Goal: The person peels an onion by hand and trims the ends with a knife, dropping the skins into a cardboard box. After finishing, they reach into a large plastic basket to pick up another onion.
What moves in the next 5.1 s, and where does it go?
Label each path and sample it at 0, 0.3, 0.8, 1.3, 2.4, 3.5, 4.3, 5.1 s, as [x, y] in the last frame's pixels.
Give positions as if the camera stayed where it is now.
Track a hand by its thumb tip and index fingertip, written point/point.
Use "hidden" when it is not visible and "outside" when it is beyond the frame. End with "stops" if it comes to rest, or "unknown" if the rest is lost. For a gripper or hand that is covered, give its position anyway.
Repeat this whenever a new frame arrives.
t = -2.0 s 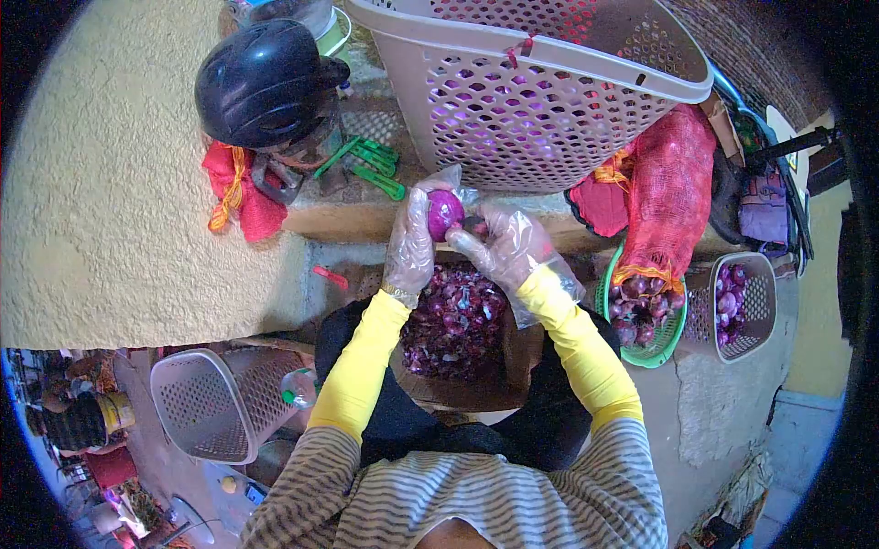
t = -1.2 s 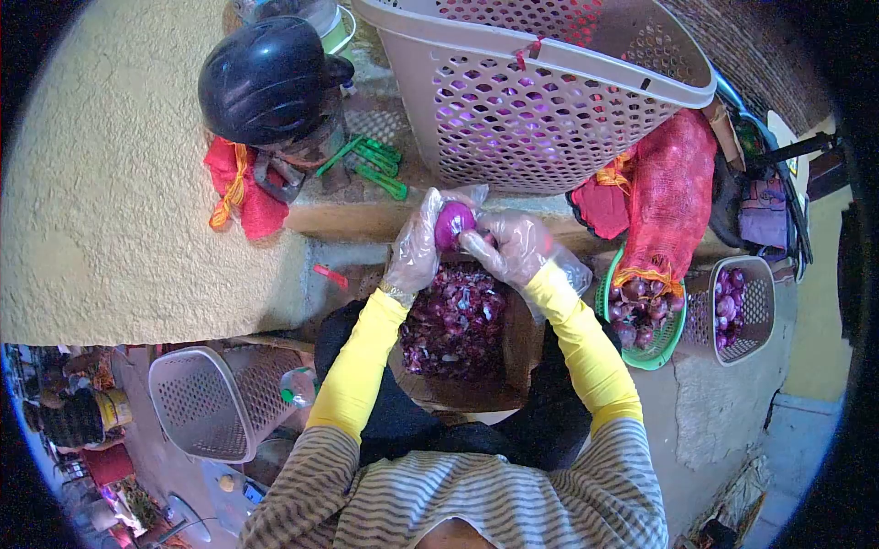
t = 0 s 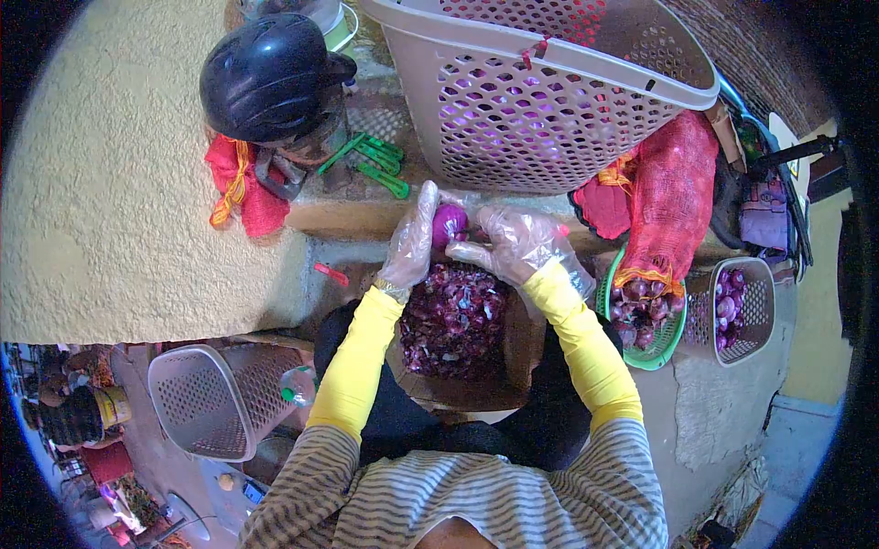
peeled purple onion: [448, 226] [442, 218] [440, 214] [442, 214] [446, 210] [457, 123] hidden hidden
pink utility knife: [489, 235] [496, 231] [496, 231] hidden [485, 226] hidden [532, 262] hidden
left hand: [425, 187]/[461, 205] [415, 185]/[447, 196] [406, 188]/[440, 189] [403, 188]/[441, 184] [407, 185]/[447, 182] [469, 124]/[448, 59] [414, 143]/[433, 131] [488, 296]/[483, 275]
right hand: [454, 252]/[479, 226] [447, 248]/[480, 225] [449, 241]/[487, 229] [460, 224]/[462, 245] [452, 237]/[479, 225] [472, 308]/[480, 302] [520, 272]/[526, 256] [622, 328]/[632, 331]

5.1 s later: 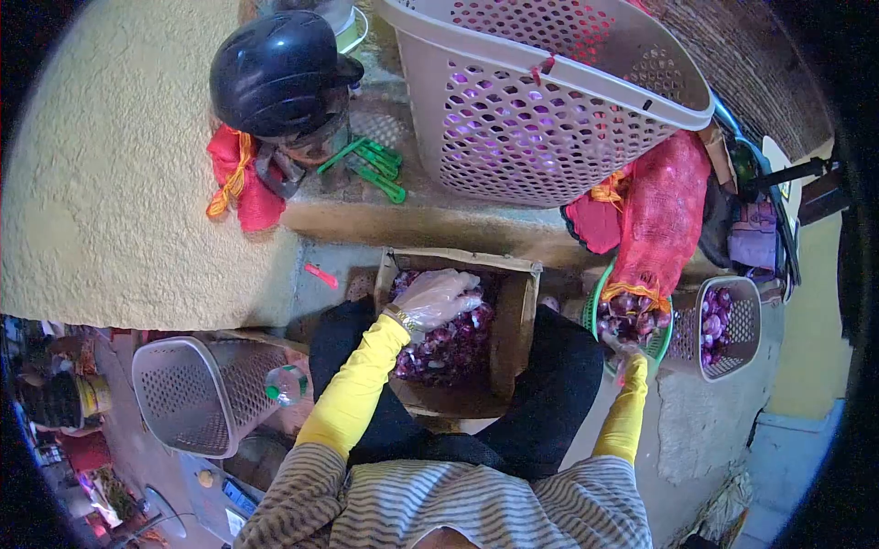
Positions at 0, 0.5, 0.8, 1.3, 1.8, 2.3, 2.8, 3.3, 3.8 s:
unpeeled red onion: hidden hidden [573, 292] [453, 253] [461, 252] [457, 248] [462, 254] [465, 268] [469, 269]
pink utility knife: hidden hidden hidden [521, 253] [496, 249] [490, 248] [494, 256] [494, 262] [497, 267]
left hand: [479, 302]/[475, 282] [478, 290]/[472, 271] [484, 250]/[504, 250] [432, 228]/[457, 227] [469, 252]/[472, 232] [437, 217]/[469, 221] [445, 220]/[475, 226] [454, 232]/[478, 245] [466, 240]/[482, 248]
right hand: [608, 342]/[618, 345] [630, 338]/[637, 327] [607, 300]/[608, 275] [523, 237]/[515, 236] [469, 272]/[487, 245] [460, 270]/[483, 249] [462, 280]/[491, 260] [468, 294]/[497, 264] [470, 288]/[498, 268]

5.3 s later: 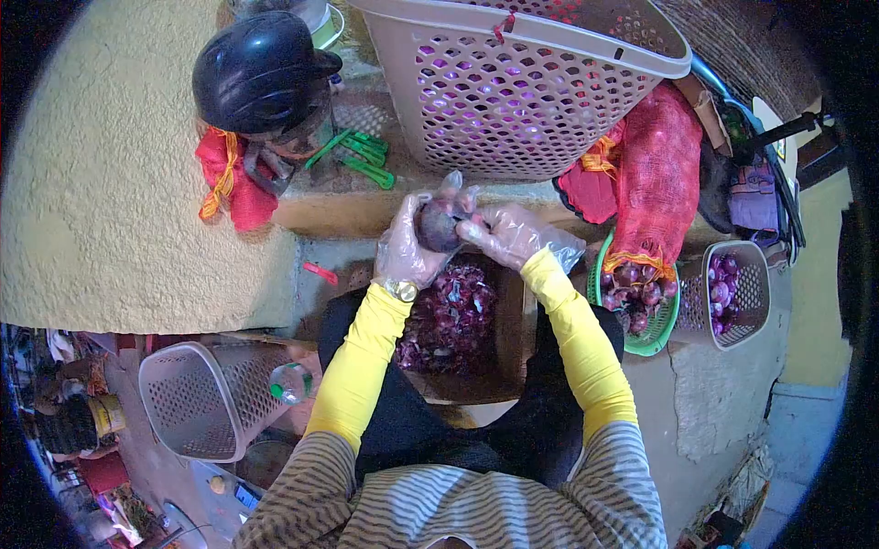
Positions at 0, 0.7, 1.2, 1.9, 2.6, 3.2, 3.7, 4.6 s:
unpeeled red onion: [441, 224] [419, 219] [428, 228] [433, 219] [433, 230] [433, 212] stops
pink utility knife: [478, 222] [468, 224] [460, 225] [468, 266] [464, 220] [472, 252] hidden hidden
left hand: [419, 190]/[453, 177] [392, 194]/[407, 175] [399, 198]/[418, 186] [431, 196]/[432, 184] [414, 197]/[433, 190] [439, 210]/[433, 178] [446, 219]/[443, 178] [449, 225]/[443, 174]
right hand: [453, 231]/[474, 236] [439, 211]/[439, 238] [431, 239]/[461, 230] [454, 204]/[418, 229] [442, 218]/[455, 224] [464, 194]/[470, 248] [460, 197]/[458, 218] [457, 211]/[476, 220]

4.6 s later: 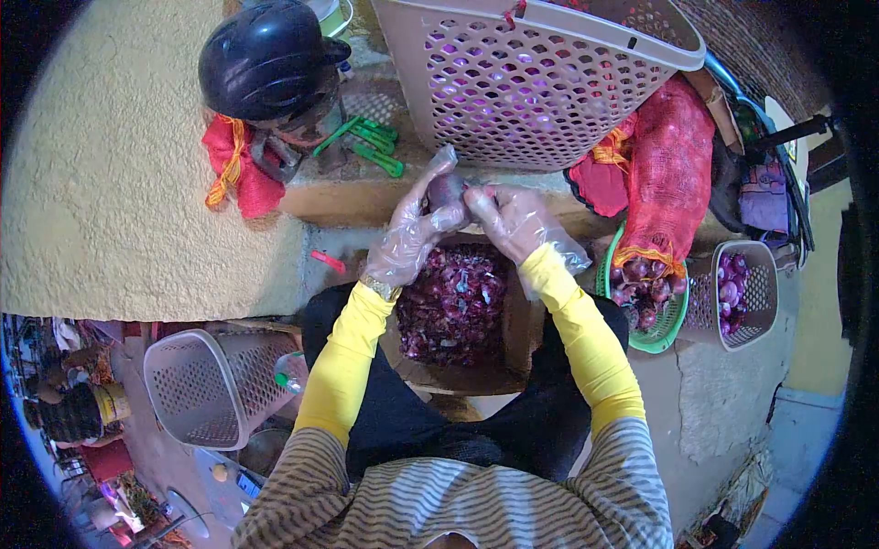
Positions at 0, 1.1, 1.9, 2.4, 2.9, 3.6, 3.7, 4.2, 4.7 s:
unpeeled red onion: [448, 196] [427, 190] [437, 187] [433, 187] [430, 189] [430, 207] [431, 206] [422, 191] [427, 203]
pink utility knife: hidden [496, 224] [488, 219] hidden hidden hidden hidden [479, 217] [491, 292]
left hand: [458, 212]/[453, 161] [426, 186]/[426, 160] [450, 198]/[438, 154] [455, 205]/[429, 152] [451, 205]/[421, 154] [406, 183]/[438, 172] [406, 181]/[437, 169] [434, 198]/[419, 162] [449, 224]/[422, 171]
right hand: [467, 199]/[486, 209] [490, 178]/[478, 214] [476, 209]/[467, 182] [465, 203]/[455, 183] [464, 202]/[448, 181] [457, 220]/[447, 187] [460, 215]/[457, 178] [476, 224]/[472, 217] [490, 291]/[484, 260]

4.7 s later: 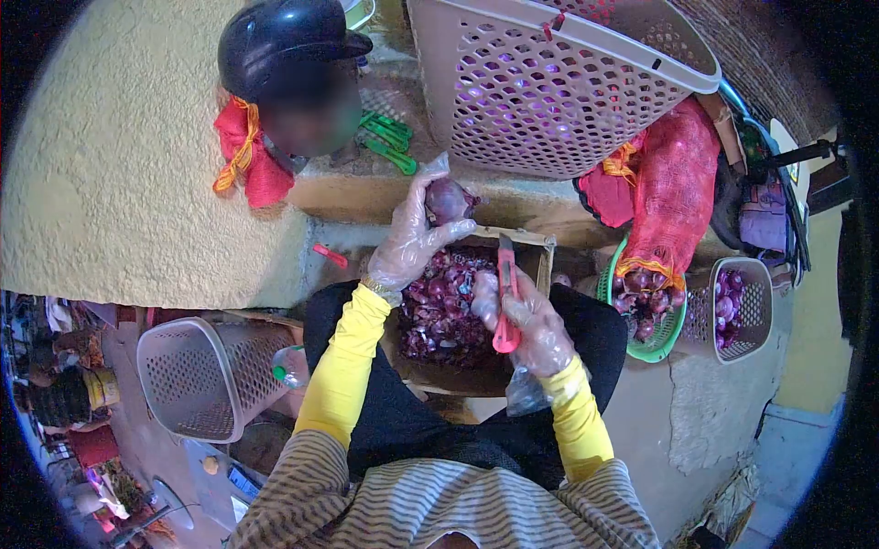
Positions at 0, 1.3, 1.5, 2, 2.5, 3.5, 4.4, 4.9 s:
unpeeled red onion: [448, 202] [461, 214] [458, 213] [454, 207] [450, 203] [459, 212] [452, 213] [450, 212]
pink utility knife: [505, 294] [493, 249] [492, 248] [488, 248] [492, 244] [492, 242] [485, 247] [484, 245]
left hand: [468, 224]/[445, 170] [483, 237]/[460, 182] [480, 235]/[459, 183] [475, 227]/[451, 176] [474, 220]/[445, 173] [481, 230]/[455, 181] [471, 225]/[446, 183] [467, 220]/[442, 183]
right hand: [506, 292]/[498, 262] [492, 280]/[505, 231] [490, 281]/[503, 234] [487, 281]/[500, 232] [493, 281]/[506, 230] [491, 275]/[504, 226] [480, 282]/[497, 230] [481, 279]/[501, 228]

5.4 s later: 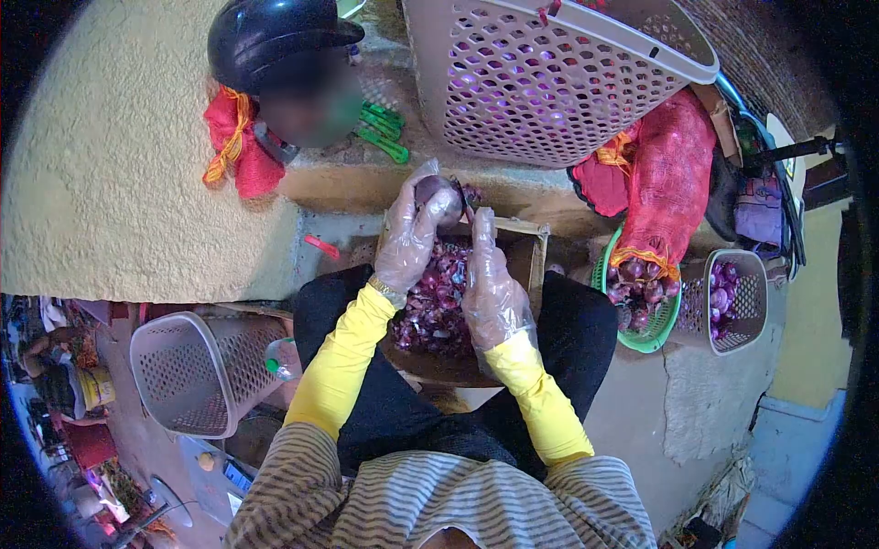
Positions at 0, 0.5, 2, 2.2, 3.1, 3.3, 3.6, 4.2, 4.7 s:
unpeeled red onion: [438, 202] [442, 199] [450, 208] [446, 204] [420, 194] [440, 227] [457, 256] [434, 216] [428, 187]
pink utility knife: [474, 231] [478, 228] [483, 230] [479, 235] [496, 254] [501, 247] [497, 254] [517, 252] [501, 242]
left hand: [445, 199]/[431, 169] [464, 215]/[436, 163] [466, 217]/[442, 181] [465, 214]/[442, 180] [423, 191]/[425, 169] [452, 236]/[463, 192] [467, 282]/[487, 221] [440, 221]/[448, 192] [403, 172]/[434, 154]
right hand: [481, 273]/[488, 217] [483, 270]/[493, 215] [485, 280]/[501, 220] [480, 278]/[494, 227] [501, 269]/[507, 241] [506, 267]/[512, 241] [502, 266]/[505, 240] [522, 250]/[507, 237] [507, 252]/[485, 247]

